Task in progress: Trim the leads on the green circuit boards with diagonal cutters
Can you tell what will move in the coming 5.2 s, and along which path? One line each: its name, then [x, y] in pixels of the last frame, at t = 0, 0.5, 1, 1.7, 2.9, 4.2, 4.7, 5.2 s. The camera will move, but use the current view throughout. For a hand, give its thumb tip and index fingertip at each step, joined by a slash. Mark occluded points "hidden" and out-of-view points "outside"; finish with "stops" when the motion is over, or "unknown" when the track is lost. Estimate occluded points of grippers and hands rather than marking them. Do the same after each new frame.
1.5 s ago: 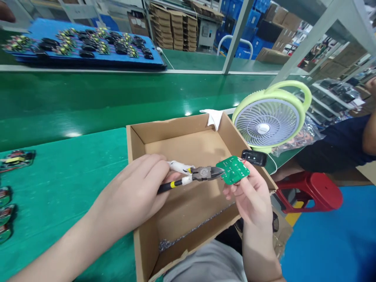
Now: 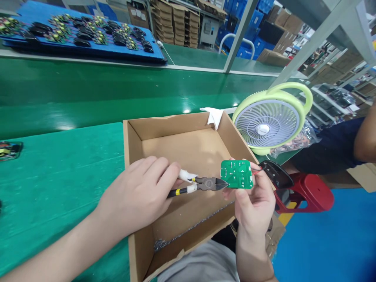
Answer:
diagonal cutters with taped black and yellow handles: [196, 184] [197, 179] [196, 183] [187, 172] [192, 173] [194, 193] [194, 195] [191, 196]
green circuit board with wired black cap: [237, 174] [234, 173] [233, 173] [233, 175] [237, 187] [237, 197] [235, 195] [233, 196]
left hand: [174, 174]/[173, 177] [176, 173]/[179, 170] [176, 176]/[169, 180] [160, 171]/[158, 179] [166, 172]/[165, 177] [171, 181]/[168, 181] [173, 180]/[162, 187] [172, 171]/[162, 187]
right hand: [234, 185]/[247, 165] [230, 183]/[243, 166] [231, 184]/[244, 166] [235, 179]/[236, 168] [250, 176]/[231, 183] [240, 175]/[223, 195] [239, 172]/[219, 200] [234, 176]/[220, 202]

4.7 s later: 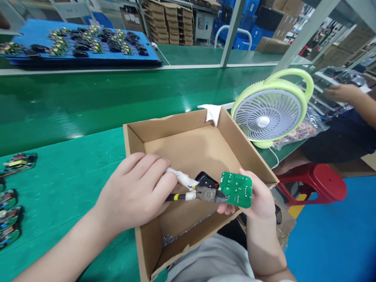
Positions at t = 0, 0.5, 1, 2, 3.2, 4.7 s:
diagonal cutters with taped black and yellow handles: [196, 192] [192, 193] [181, 167] [188, 170] [187, 181] [180, 166]
green circuit board with wired black cap: [236, 190] [234, 190] [233, 169] [224, 176] [221, 186] [228, 175]
left hand: [173, 179]/[164, 186] [172, 169]/[164, 185] [159, 161]/[149, 180] [171, 165]/[164, 169] [163, 160]/[155, 176] [151, 161]/[154, 170]
right hand: [239, 166]/[221, 195] [234, 170]/[221, 197] [241, 162]/[230, 181] [235, 173]/[221, 174] [232, 182]/[215, 176] [238, 170]/[233, 193]

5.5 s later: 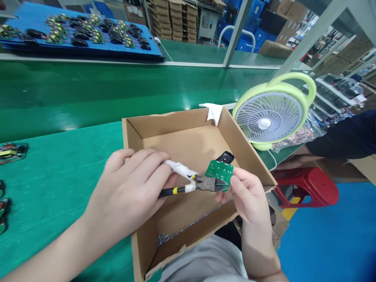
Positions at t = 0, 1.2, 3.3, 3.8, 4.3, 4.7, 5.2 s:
diagonal cutters with taped black and yellow handles: [195, 183] [192, 184] hidden hidden hidden hidden [198, 148]
green circuit board with wired black cap: [2, 208] [2, 208] [2, 208] outside outside [173, 192] [230, 172]
left hand: [173, 170]/[169, 178] [169, 166]/[159, 187] unknown

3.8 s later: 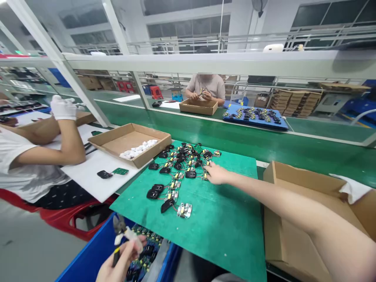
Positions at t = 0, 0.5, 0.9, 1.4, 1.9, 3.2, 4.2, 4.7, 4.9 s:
diagonal cutters with taped black and yellow handles: [120, 233] [190, 211] [259, 190] [338, 204] [337, 215] [343, 226] stops
green circuit board with wired black cap: [207, 170] [216, 162] [335, 214] outside outside outside outside outside outside
right hand: [204, 178]/[203, 172] [206, 163]/[207, 162] [352, 202]/[330, 199] outside outside outside unknown

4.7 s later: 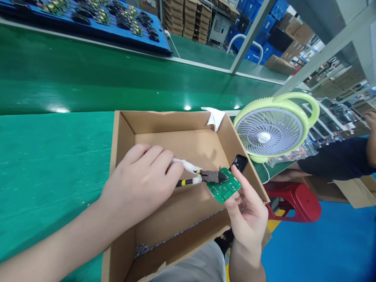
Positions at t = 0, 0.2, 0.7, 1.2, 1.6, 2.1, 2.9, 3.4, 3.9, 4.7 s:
diagonal cutters with taped black and yellow handles: [201, 176] [199, 178] [200, 178] [201, 179] [201, 177] [202, 169] [204, 177] [204, 179] stops
left hand: [172, 162]/[167, 175] [166, 161]/[166, 178] [168, 162]/[165, 177] [170, 161]/[166, 177] [174, 160]/[166, 176] [181, 162]/[170, 171] [189, 170]/[174, 173] [186, 173]/[172, 178] [170, 164]/[168, 181] [182, 171]/[170, 178]

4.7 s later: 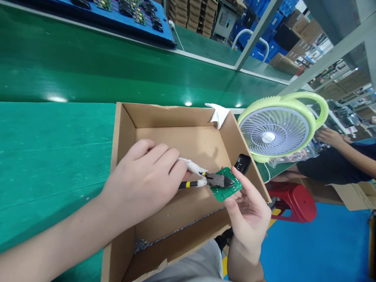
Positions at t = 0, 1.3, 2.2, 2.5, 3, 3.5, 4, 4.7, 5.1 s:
diagonal cutters with taped black and yellow handles: [206, 179] [208, 173] [207, 184] [205, 186] [201, 188] [202, 184] [200, 167] [203, 179] [202, 181]
green circuit board with wired black cap: [225, 184] [225, 184] [222, 192] [219, 196] [218, 201] [219, 202] [234, 193] [234, 194] [234, 198]
left hand: [186, 168]/[173, 174] [187, 169]/[179, 172] [192, 174]/[181, 174] [190, 176]/[179, 174] [183, 173]/[172, 183] [184, 168]/[173, 177] [180, 163]/[173, 171] [193, 173]/[180, 171] [191, 173]/[178, 172]
right hand: [222, 197]/[233, 170] [223, 196]/[234, 170] [224, 202]/[228, 173] [226, 205]/[223, 176] [222, 206]/[218, 180] [225, 206]/[218, 178] [247, 195]/[235, 174] [243, 194]/[240, 174] [242, 196]/[237, 176]

